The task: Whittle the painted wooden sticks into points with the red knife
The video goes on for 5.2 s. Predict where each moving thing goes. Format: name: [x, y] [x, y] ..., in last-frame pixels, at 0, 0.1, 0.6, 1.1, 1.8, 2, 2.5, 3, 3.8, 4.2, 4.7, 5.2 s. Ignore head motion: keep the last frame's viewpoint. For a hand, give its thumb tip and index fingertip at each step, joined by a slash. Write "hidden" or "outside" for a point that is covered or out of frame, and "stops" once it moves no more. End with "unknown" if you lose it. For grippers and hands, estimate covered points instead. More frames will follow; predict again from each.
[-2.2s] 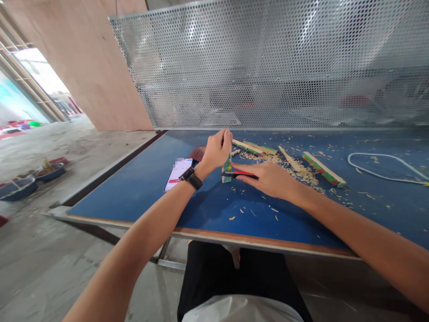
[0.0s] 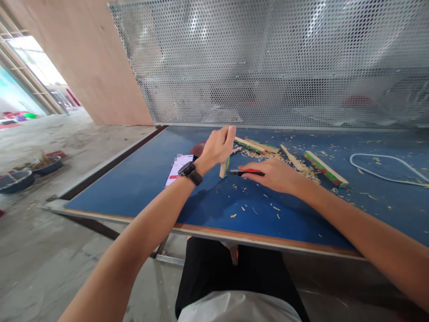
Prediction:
red and black utility knife: [248, 172] [249, 171] [245, 171] [240, 177] [243, 169] [243, 170] [240, 170] [235, 176] [241, 168] [242, 170] [244, 172] [243, 169]
left hand: [238, 125]/[230, 142] [237, 124]/[228, 142] [236, 126]/[230, 141] [233, 127]/[228, 142] [232, 126]/[228, 142] [231, 127]/[227, 142] [230, 125]/[224, 142] [235, 126]/[228, 142] [229, 129]/[226, 141] stops
right hand: [245, 175]/[237, 172] [245, 175]/[237, 171] [241, 175]/[233, 170] [235, 181]/[230, 177] [238, 173]/[231, 168] [237, 174]/[231, 169] [234, 174]/[232, 174] [232, 180]/[227, 178] [237, 171]/[229, 166] [237, 174]/[230, 169] [239, 176]/[231, 172] [239, 171]/[231, 166]

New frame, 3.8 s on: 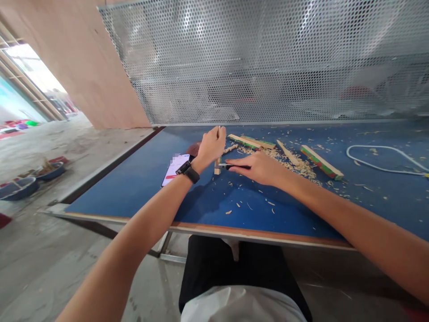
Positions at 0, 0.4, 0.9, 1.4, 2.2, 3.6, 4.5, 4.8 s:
red and black utility knife: [237, 165] [238, 167] [239, 170] [238, 166] [241, 165] [233, 175] [241, 166] [239, 172]
right hand: [232, 168]/[225, 164] [232, 171]/[225, 167] [234, 174]/[226, 170] [234, 169]/[227, 164] [236, 169]/[227, 164] [229, 179]/[223, 175] [236, 168]/[229, 163] [232, 176]/[226, 172]

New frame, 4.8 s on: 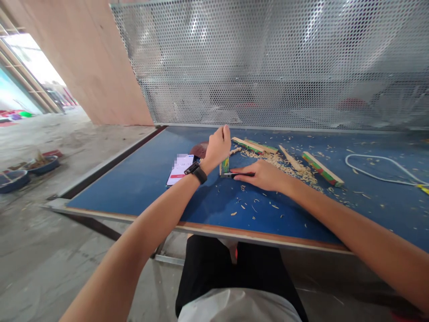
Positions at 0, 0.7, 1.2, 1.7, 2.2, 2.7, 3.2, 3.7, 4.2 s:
red and black utility knife: [242, 174] [244, 168] [243, 169] [241, 179] [250, 165] [245, 174] [247, 165] [246, 171] [244, 173]
left hand: [227, 126]/[230, 139] [233, 129]/[230, 144] [228, 129]/[226, 144] [228, 131]/[226, 143] [235, 126]/[234, 140] stops
right hand: [236, 178]/[230, 174] [240, 171]/[231, 165] [239, 171]/[230, 166] [235, 182]/[228, 178] [245, 168]/[237, 163] [240, 177]/[233, 174] [242, 168]/[235, 162] [241, 174]/[232, 170] [239, 177]/[231, 174]

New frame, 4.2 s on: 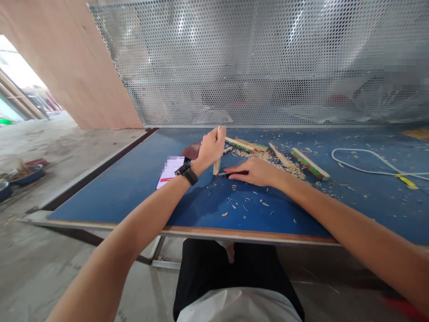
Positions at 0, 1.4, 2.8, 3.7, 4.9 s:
right hand: [231, 178]/[223, 174] [230, 173]/[223, 168] [231, 169]/[224, 163] [229, 171]/[223, 167] [227, 179]/[221, 174]

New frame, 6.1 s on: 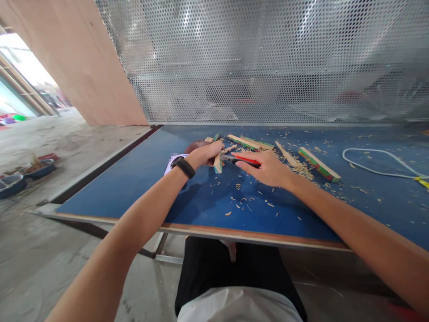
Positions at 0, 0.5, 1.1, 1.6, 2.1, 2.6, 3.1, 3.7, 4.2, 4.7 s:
red and black utility knife: [244, 160] [247, 158] [242, 166] [240, 165] [237, 170] [240, 163] [243, 165] [242, 161] [242, 168] [244, 161]
left hand: [227, 143]/[223, 150] [228, 144]/[225, 151] [230, 125]/[228, 140] [234, 124]/[232, 136] [235, 124]/[232, 136] [227, 121]/[227, 134] [227, 122]/[226, 135] stops
right hand: [238, 164]/[230, 156] [240, 161]/[233, 154] [238, 170]/[242, 170] [237, 167]/[243, 166] [233, 174]/[238, 170] [237, 166]/[235, 159] [239, 169]/[233, 166] [240, 167]/[235, 159] [239, 172]/[233, 168] [241, 165]/[231, 159]

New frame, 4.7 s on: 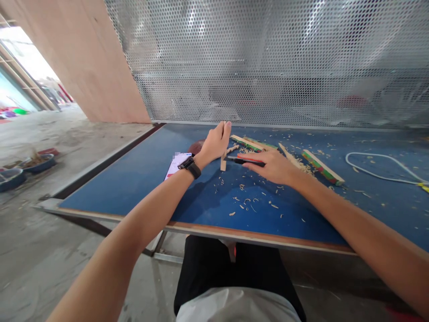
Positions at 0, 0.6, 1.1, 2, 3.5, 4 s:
red and black utility knife: [247, 162] [246, 170] [246, 164] [245, 165] [244, 171] [244, 167]
right hand: [245, 166]/[234, 159] [243, 174]/[234, 170] [245, 166]/[235, 159] [245, 167]/[234, 161] [243, 174]/[233, 169] [243, 171]/[234, 165]

